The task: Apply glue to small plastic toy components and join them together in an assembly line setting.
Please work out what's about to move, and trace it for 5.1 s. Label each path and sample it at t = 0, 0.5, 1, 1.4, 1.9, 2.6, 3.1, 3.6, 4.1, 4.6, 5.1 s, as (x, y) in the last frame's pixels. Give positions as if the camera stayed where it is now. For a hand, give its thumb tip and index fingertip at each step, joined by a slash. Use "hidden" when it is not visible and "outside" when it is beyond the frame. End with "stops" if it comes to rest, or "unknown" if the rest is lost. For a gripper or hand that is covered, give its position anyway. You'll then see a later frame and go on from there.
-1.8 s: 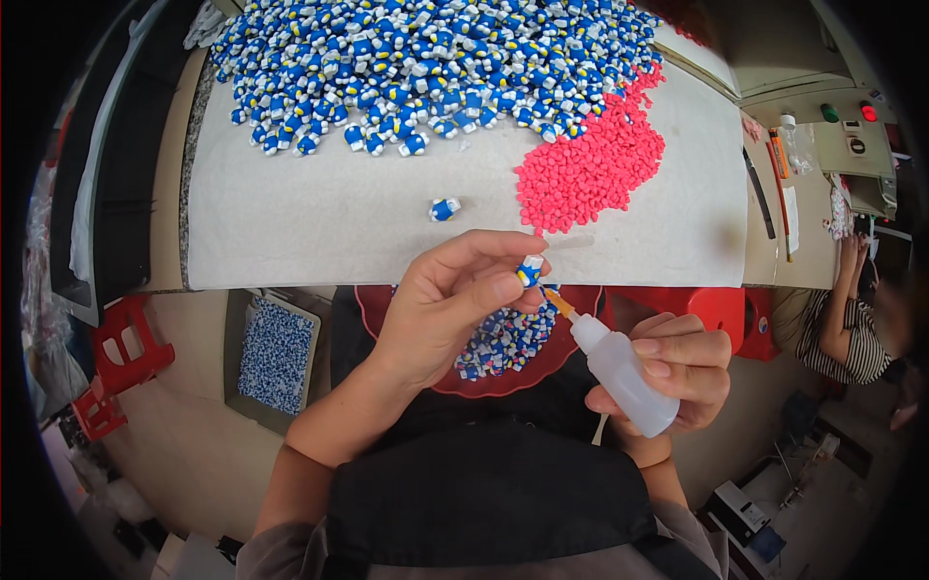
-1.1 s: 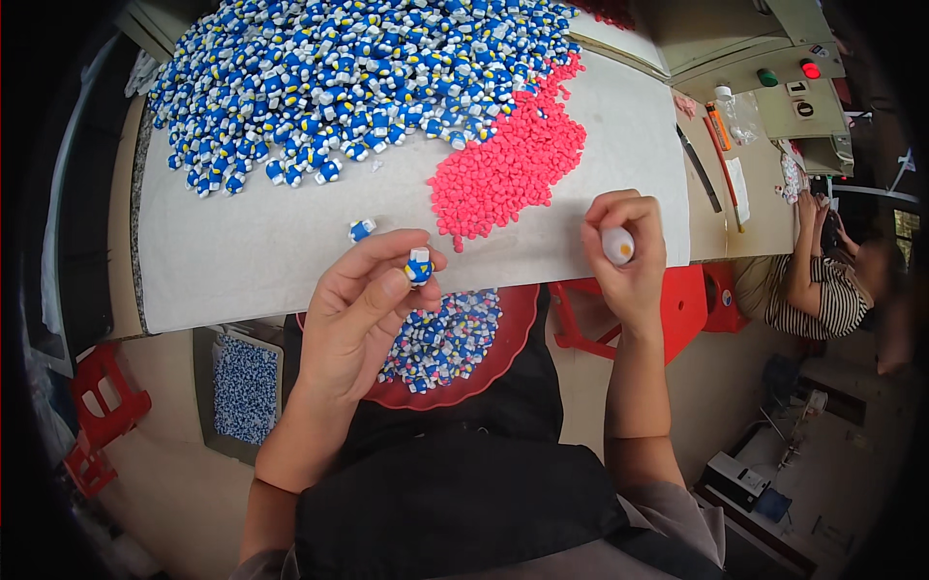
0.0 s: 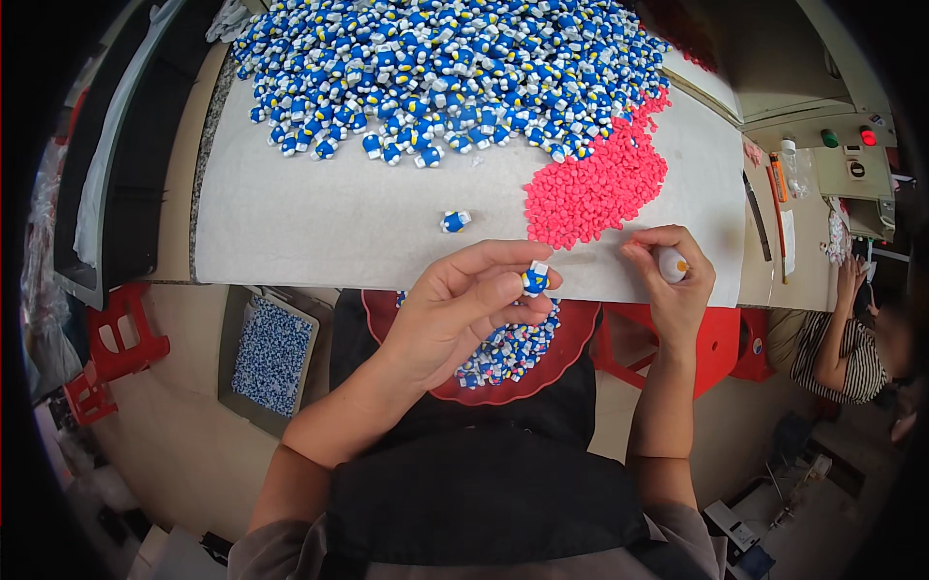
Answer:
translucent glue bottle with orange nozzle: (672, 264) (680, 290) (642, 384) (628, 378) (681, 270) (611, 244) (691, 301) (623, 323) (652, 296) (563, 279) (658, 273)
small blue and white toy figure: (536, 278) (529, 274) (532, 283) (538, 289) (469, 235) (413, 235) (530, 283) (542, 299) (445, 224) (428, 228) (497, 243)
left hand: (508, 277)/(539, 252) (510, 279)/(528, 248) (518, 295)/(531, 262) (524, 304)/(539, 269) (442, 241)/(460, 199) (395, 233)/(406, 191) (502, 281)/(517, 248) (526, 310)/(543, 276) (427, 238)/(439, 193) (410, 242)/(423, 198) (478, 249)/(493, 211)
right hand: (631, 248)/(640, 246) (655, 307)/(684, 271) (587, 424)/(669, 372) (574, 414)/(651, 372) (647, 263)/(665, 247) (598, 253)/(609, 229) (615, 286)/(620, 277) (552, 324)/(563, 310) (605, 278)/(615, 268) (572, 269)/(560, 251) (593, 253)/(598, 239)

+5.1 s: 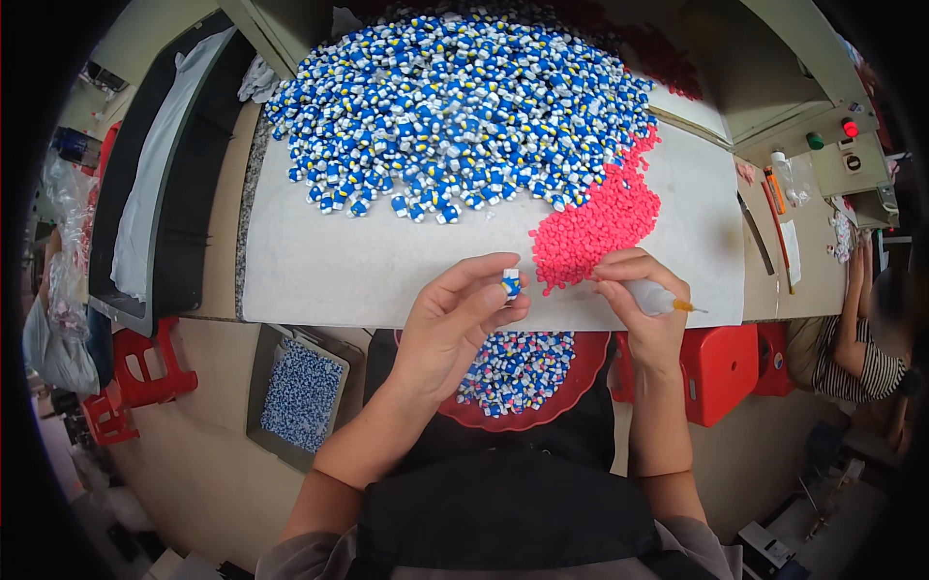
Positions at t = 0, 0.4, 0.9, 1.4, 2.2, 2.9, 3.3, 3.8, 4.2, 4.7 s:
translucent glue bottle with orange nozzle: (652, 299) (627, 321) (610, 347) (611, 355) (767, 252) (768, 263) stops
small blue and white toy figure: (511, 284) (556, 310) (559, 324) (565, 332) hidden hidden hidden hidden hidden hidden
red scalloped plastic bowl: (508, 370) (508, 370) (508, 370) (508, 370) (508, 370) (379, 397) (166, 451) (92, 213) hidden (403, 414)
tiny pink plastic piece: (594, 280) (565, 318) (564, 320) (569, 325) hidden hidden hidden hidden hidden hidden
left hand: (495, 290)/(507, 257) (547, 322)/(559, 290) (542, 323)/(567, 300) (545, 329)/(573, 309) (481, 292)/(485, 271) (305, 445)/(289, 395) (162, 526)/(141, 481) unknown
right hand: (597, 288)/(599, 274) (567, 327)/(574, 315) (553, 346)/(571, 313) (556, 346)/(572, 314) (758, 244)/(768, 228) (569, 333)/(562, 326) (536, 280)/(530, 225) (646, 240)/(647, 212) (617, 224)/(605, 208) (447, 52)/(465, 11)

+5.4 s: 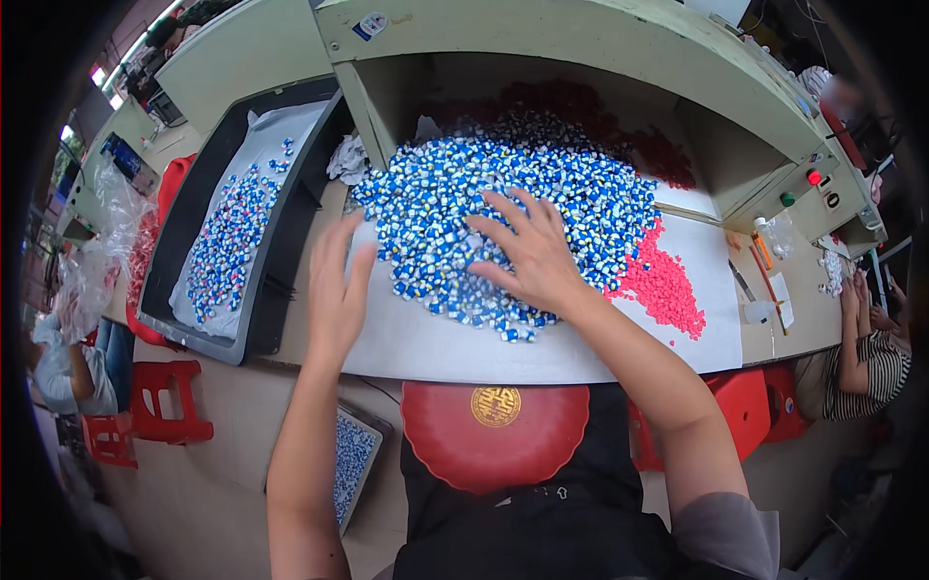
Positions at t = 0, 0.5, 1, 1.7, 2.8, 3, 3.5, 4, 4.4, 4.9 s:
red scalloped plastic bowl: (495, 426) (495, 426) (495, 426) (495, 426) (495, 426) (495, 426) (495, 426) (491, 419) (482, 424) (434, 430)
long white tissue scrap: hidden hidden (496, 181) (496, 181) (439, 226) (433, 326) (459, 392) (452, 402) (465, 422) (410, 438)
left hand: (369, 249)/(360, 220) (413, 192)/(396, 178) (460, 282)/(449, 264) (402, 237)/(401, 211) (412, 275)/(407, 258) (429, 358)/(423, 331) (464, 454)/(465, 441) (418, 405)/(427, 395) (406, 419)/(414, 408) (370, 459)/(380, 444)
right hand: (474, 268)/(478, 224) (457, 183)/(465, 155) (472, 302)/(466, 266) (569, 175)/(574, 160) (444, 286)/(441, 255) (461, 354)/(458, 328) (488, 443)/(488, 427) (507, 439)/(478, 430) (540, 410)/(533, 380) (506, 380)/(474, 354)

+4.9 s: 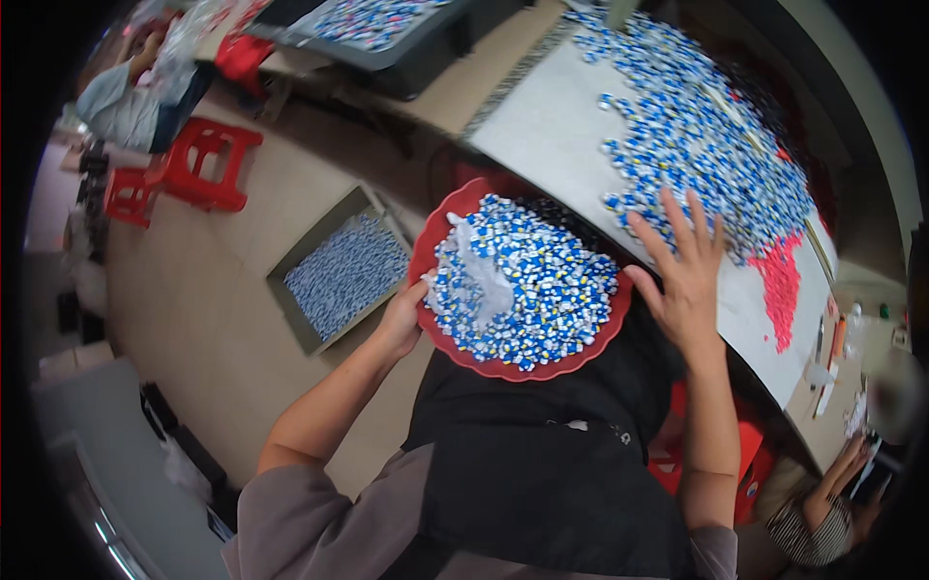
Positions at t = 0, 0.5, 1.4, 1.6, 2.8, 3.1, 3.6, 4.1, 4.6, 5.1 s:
red scalloped plastic bowl: (518, 281) (336, 272) (392, 275) (398, 264) (581, 322) (637, 342) (636, 329) stops
long white tissue scrap: (485, 277) (327, 283) hidden hidden hidden hidden hidden hidden hidden hidden
left hand: (428, 277)/(445, 269) (307, 299)/(313, 295) (371, 312)/(373, 312) (402, 305)/(396, 300) (500, 330)/(506, 282) (559, 325)/(551, 299) (714, 101)/(715, 66) (696, 70)/(696, 41) (692, 88)/(706, 80) (664, 40)/(668, 27)
right hand: (642, 269)/(640, 221) (667, 243)/(685, 191) (763, 286)/(796, 248) (787, 303)/(811, 265) (808, 207)/(810, 195) (794, 154)/(793, 151) (800, 160)/(804, 156) (745, 50)/(744, 45) (720, 75)/(718, 62) (725, 94)/(724, 72)

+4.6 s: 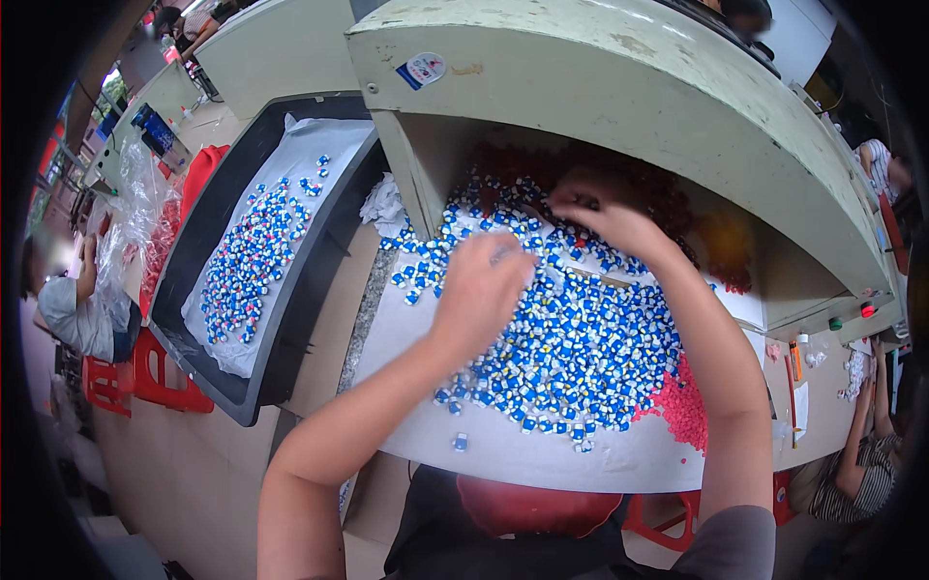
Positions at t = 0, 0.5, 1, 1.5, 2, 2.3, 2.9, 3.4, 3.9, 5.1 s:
crumpled white tissue scrap: hidden (502, 261) (487, 268) (478, 295) (507, 326) (382, 215) (379, 197) (376, 183) stops
crumpled white tissue scrap: hidden hidden hidden (543, 264) (532, 277) (394, 208) hidden hidden hidden hidden
left hand: (515, 269)/(529, 249) (484, 201)/(485, 179) (504, 303)/(514, 278) (468, 284)/(478, 263) (483, 295)/(494, 285) (363, 211)/(369, 190) (392, 196)/(390, 168) (387, 225)/(394, 194) (416, 262)/(421, 224) (407, 228)/(407, 217)
right hand: (553, 213)/(546, 195) (559, 244)/(551, 215) (576, 241)/(561, 217) (566, 277)/(568, 267) (542, 290)/(545, 279) (525, 311)/(516, 264) (584, 232)/(584, 207) (494, 237)/(488, 228) (400, 230)/(384, 226) (419, 257)/(412, 242)

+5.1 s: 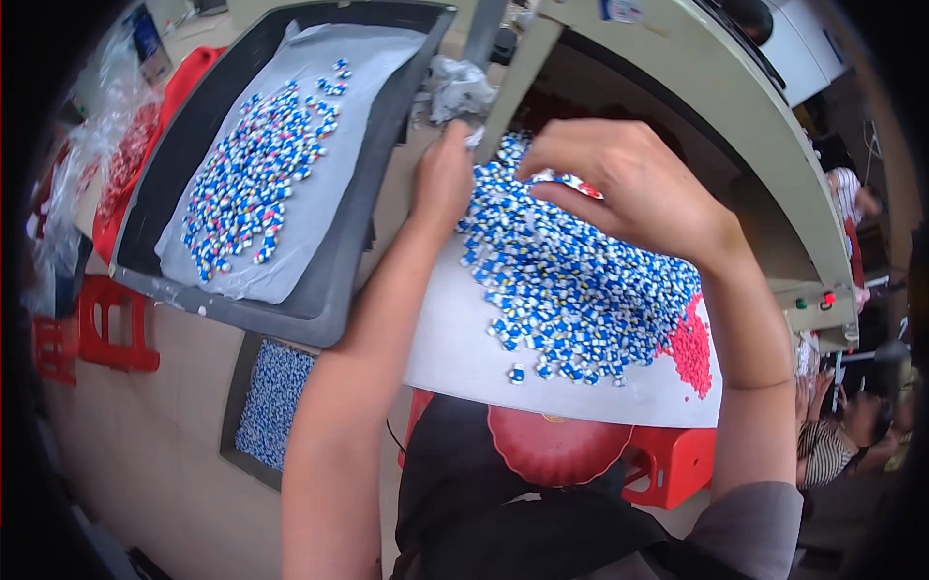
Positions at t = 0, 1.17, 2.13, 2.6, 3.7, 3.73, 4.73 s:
red scalloped plastic bowl: (559, 442) (559, 442) (559, 442) (559, 442) (539, 460) (539, 459) (268, 419)
small white paper scrap: hidden (572, 349) (547, 304) (456, 313) hidden hidden hidden
left hand: (468, 150)/(470, 139) (581, 362)/(588, 352) (552, 318)/(576, 306) (476, 420)/(449, 392) (457, 448)/(463, 416) (456, 449)/(463, 416) (255, 426)/(233, 423)
right hand: (549, 174)/(542, 158) (595, 377)/(617, 346) (625, 390)/(634, 380) (632, 384)/(638, 368) (595, 407)/(615, 388) (589, 407)/(609, 388) (698, 389)/(695, 375)

